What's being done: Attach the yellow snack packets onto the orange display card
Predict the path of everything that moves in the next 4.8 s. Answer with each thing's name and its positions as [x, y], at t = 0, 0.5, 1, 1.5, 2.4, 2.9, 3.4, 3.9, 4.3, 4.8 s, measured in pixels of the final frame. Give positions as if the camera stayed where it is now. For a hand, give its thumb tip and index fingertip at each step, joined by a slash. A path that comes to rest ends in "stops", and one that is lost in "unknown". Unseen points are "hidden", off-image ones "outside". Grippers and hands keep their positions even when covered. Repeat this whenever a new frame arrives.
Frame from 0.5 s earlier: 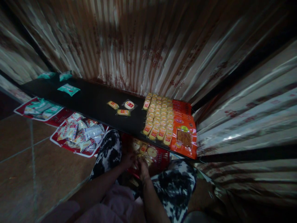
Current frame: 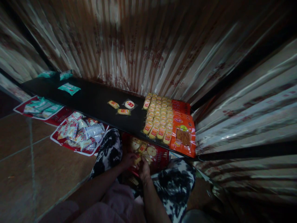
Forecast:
yellow snack packet with red label: [138, 160] [138, 160] [136, 158] [135, 157] [133, 158] [134, 158] [133, 158] [131, 159] [132, 158] [134, 156]
left hand: [135, 158]/[138, 159] [134, 157]/[137, 157] [132, 156]/[134, 153] [134, 152]/[133, 151] [133, 151]/[132, 152] [132, 152]/[131, 151] [131, 154]/[132, 151] [131, 154]/[132, 151] [134, 153]/[133, 152] [135, 154]/[133, 152]
right hand: [141, 156]/[141, 158] [142, 157]/[142, 156] [140, 160]/[142, 156] [136, 160]/[139, 156] [134, 161]/[136, 158] unknown

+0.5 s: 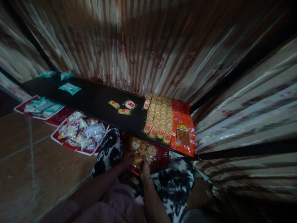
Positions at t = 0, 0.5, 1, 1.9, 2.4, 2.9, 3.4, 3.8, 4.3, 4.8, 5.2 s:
yellow snack packet with red label: [138, 159] [136, 158] [136, 156] [133, 157] [134, 158] [134, 157] [132, 158] [133, 158] [134, 156] [134, 155] [134, 153]
left hand: [135, 157]/[137, 157] [132, 155]/[134, 152] [134, 151]/[133, 151] [133, 151]/[132, 152] [133, 151]/[132, 151] [132, 153]/[133, 151] [132, 154]/[132, 151] [134, 153]/[134, 152] [135, 154]/[133, 152] [134, 152]/[133, 150] [132, 154]/[132, 151]
right hand: [142, 156]/[142, 156] [140, 159]/[142, 156] [137, 159]/[139, 156] [134, 161]/[137, 157] unknown

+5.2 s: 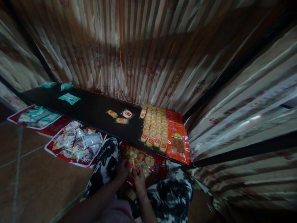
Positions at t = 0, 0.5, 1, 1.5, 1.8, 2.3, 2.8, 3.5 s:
yellow snack packet with red label: [131, 164] [132, 160] [132, 145] [134, 135] [135, 131] [137, 126] [139, 121] [141, 118]
left hand: [129, 165]/[129, 161] [129, 161]/[129, 157] [129, 148]/[129, 144] [131, 137]/[131, 134] [132, 133]/[132, 131] [135, 128]/[136, 126] [137, 123]/[138, 121] [139, 120]/[140, 119]
right hand: [133, 168]/[134, 165] [133, 164]/[134, 160] [135, 154]/[134, 149] [135, 143]/[135, 138] [135, 140]/[135, 135] [136, 132]/[135, 129] [138, 127]/[138, 124] [138, 125]/[138, 121]

